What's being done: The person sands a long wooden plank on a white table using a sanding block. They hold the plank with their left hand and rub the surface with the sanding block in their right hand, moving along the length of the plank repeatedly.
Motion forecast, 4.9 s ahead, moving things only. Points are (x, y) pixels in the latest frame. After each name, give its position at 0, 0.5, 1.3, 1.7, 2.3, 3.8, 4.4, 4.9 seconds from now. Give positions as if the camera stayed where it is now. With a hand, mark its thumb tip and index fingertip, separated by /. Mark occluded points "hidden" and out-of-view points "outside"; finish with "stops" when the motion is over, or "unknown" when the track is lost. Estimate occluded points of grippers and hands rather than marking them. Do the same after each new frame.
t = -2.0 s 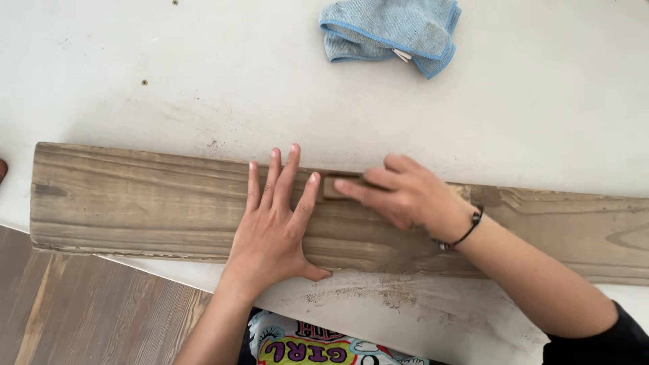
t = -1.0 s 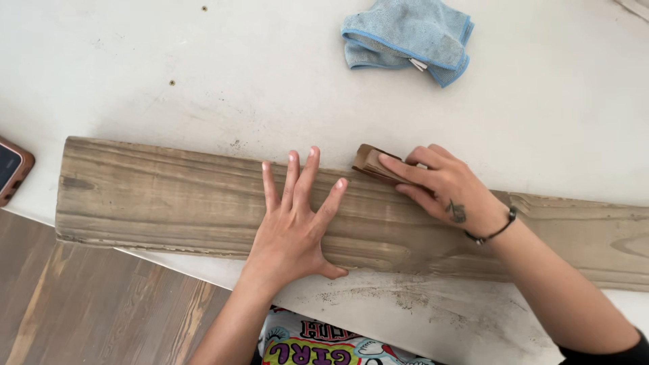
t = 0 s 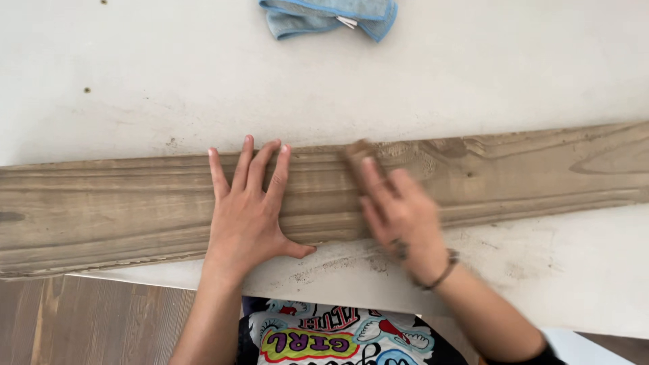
wooden sanding block with red sandpaper: (383, 201) (367, 250) (393, 247) (407, 266) (376, 253) (379, 246) (376, 266) (414, 263)
left hand: (312, 256)/(287, 146) (310, 251)/(286, 140) (316, 262)/(296, 144) (327, 250)/(315, 142) (326, 251)/(320, 141) (312, 253)/(298, 140) (290, 253)/(297, 143) (290, 253)/(298, 145)
right hand: (364, 197)/(368, 162) (349, 239)/(336, 217) (373, 258)/(383, 215) (390, 273)/(390, 231) (359, 263)/(358, 228) (360, 249)/(360, 217) (363, 275)/(347, 247) (401, 271)/(388, 241)

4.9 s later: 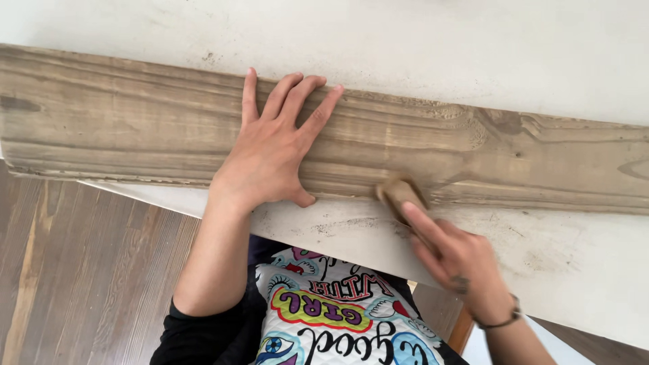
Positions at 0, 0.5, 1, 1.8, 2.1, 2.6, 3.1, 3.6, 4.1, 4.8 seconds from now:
wooden sanding block with red sandpaper: (431, 235) (421, 197) (434, 201) (430, 188) (435, 222) (441, 252) (421, 235) (415, 237) (415, 235) (430, 225)
left hand: (307, 205)/(341, 89) (298, 203)/(330, 87) (285, 209)/(333, 97) (313, 207)/(371, 96) (326, 223)/(365, 112) (329, 223)/(368, 112) (365, 215)/(443, 191) (377, 219)/(426, 191) (390, 223)/(414, 195) (445, 214)/(460, 158)
right hand: (414, 242)/(409, 210) (423, 189)/(360, 201) (438, 197)/(376, 210) (421, 197)/(410, 148) (423, 229)/(442, 188) (414, 257)/(426, 218) (393, 241)/(429, 197) (393, 247)/(407, 209) (393, 247)/(413, 210) (401, 251)/(431, 191)

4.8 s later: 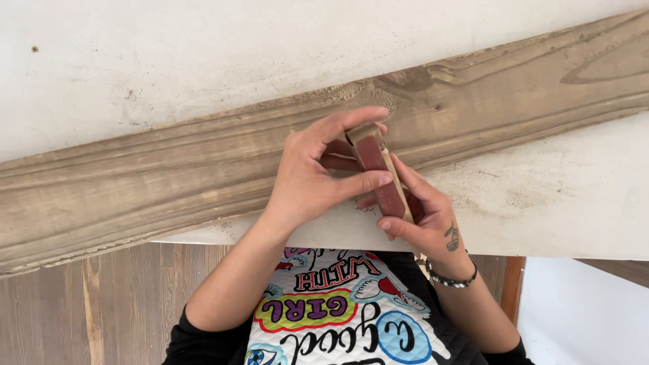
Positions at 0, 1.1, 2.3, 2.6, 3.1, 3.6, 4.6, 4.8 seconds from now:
wooden sanding block with red sandpaper: (390, 191) (401, 182) (399, 187) (445, 180) (385, 203) (395, 215) (366, 203) (404, 202)
left hand: (392, 176)/(384, 116) (319, 213)/(316, 100) (321, 216)/(317, 99) (322, 214)/(316, 98) (318, 210)/(315, 94) (326, 210)/(320, 96) (312, 219)/(304, 88) (310, 220)/(308, 90)
right hand: (379, 224)/(391, 155) (387, 191)/(390, 150) (387, 192)/(382, 162) (430, 186)/(434, 152) (378, 209)/(362, 181) (388, 222)/(374, 193) (354, 209)/(339, 181) (395, 209)/(387, 177)

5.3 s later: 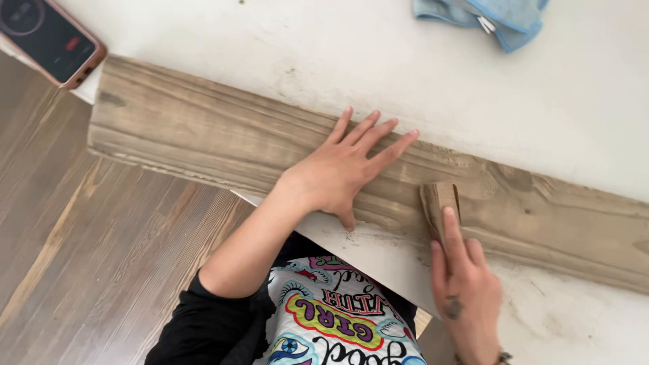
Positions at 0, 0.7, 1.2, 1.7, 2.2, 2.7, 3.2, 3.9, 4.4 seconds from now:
wooden sanding block with red sandpaper: (446, 243) (409, 266) (449, 273) (459, 272) (448, 264) (441, 274) (468, 256) (430, 211) (444, 215)
left hand: (345, 235)/(415, 135) (341, 229)/(395, 135) (352, 240)/(406, 136) (413, 232)/(442, 222) (399, 227)/(421, 215) (396, 237)/(417, 230) (375, 223)/(406, 129) (353, 236)/(386, 139) (361, 239)/(392, 134)
right hand: (435, 246)/(450, 212) (395, 275)/(398, 239) (441, 282)/(457, 242) (467, 245)/(408, 233) (468, 234)/(398, 236) (452, 248)/(386, 240) (456, 263)/(447, 218) (410, 207)/(410, 166) (430, 210)/(426, 173)

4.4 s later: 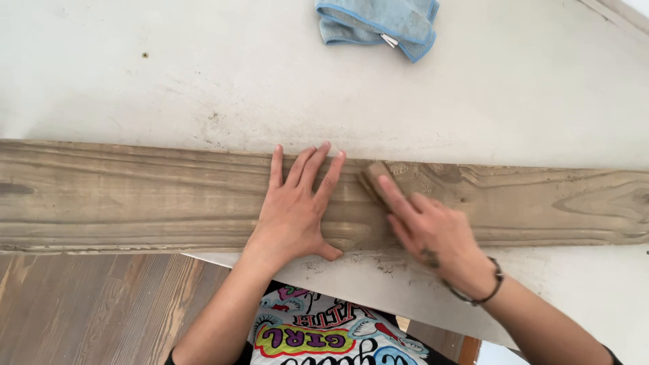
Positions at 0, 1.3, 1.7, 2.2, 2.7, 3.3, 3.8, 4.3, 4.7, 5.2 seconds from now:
wooden sanding block with red sandpaper: (406, 218) (411, 213) (401, 225) (384, 235) (378, 266) (472, 271) (454, 266) (469, 261) (453, 260) (448, 262)
left hand: (335, 259)/(341, 154) (333, 258)/(347, 151) (328, 259)/(342, 150) (324, 264)/(330, 150) (319, 260)/(321, 150) (322, 264)/(327, 155) (331, 269)/(384, 167) (305, 249)/(368, 161) (341, 258)/(368, 156) (336, 253)/(379, 161)
right hand: (392, 216)/(381, 183) (397, 204)/(392, 164) (387, 220)/(380, 182) (366, 231)/(357, 193) (365, 265)/(355, 236) (476, 265)/(477, 213) (468, 250)/(448, 234) (482, 245)/(466, 230) (464, 242)/(449, 238) (453, 248)/(456, 201)

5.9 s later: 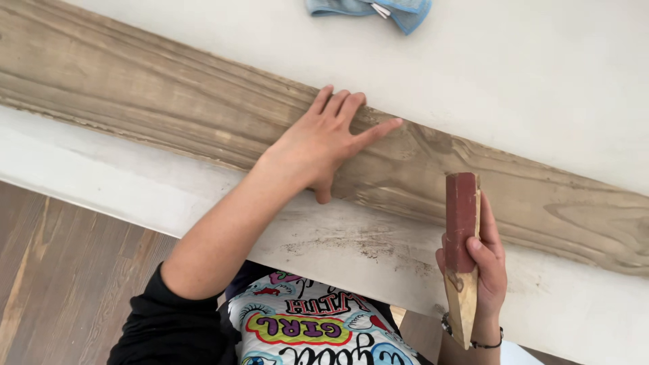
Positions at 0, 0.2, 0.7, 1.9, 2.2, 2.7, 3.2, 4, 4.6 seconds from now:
wooden sanding block with red sandpaper: (462, 255) (462, 254) (442, 236) (410, 172) (404, 157) (366, 151) (350, 156) (350, 147) (339, 148)
long wooden plank: (357, 155) (350, 158) (348, 161) (319, 141) (313, 136) (303, 129) (296, 134) (287, 139) (297, 129)
left hand: (321, 206)/(401, 120) (317, 204)/(394, 120) (314, 218)/(375, 127) (304, 202)/(340, 96) (298, 202)/(313, 90) (290, 202)/(310, 87) (287, 200)/(302, 91) (282, 202)/(296, 99) (274, 200)/(302, 95)
right hand: (467, 240)/(480, 193) (468, 239)/(483, 194) (431, 236)/(434, 189) (427, 173)/(361, 173) (413, 157)/(368, 169) (352, 169)/(328, 166) (326, 183)/(325, 172) (326, 171)/(309, 164) (301, 177)/(279, 170)

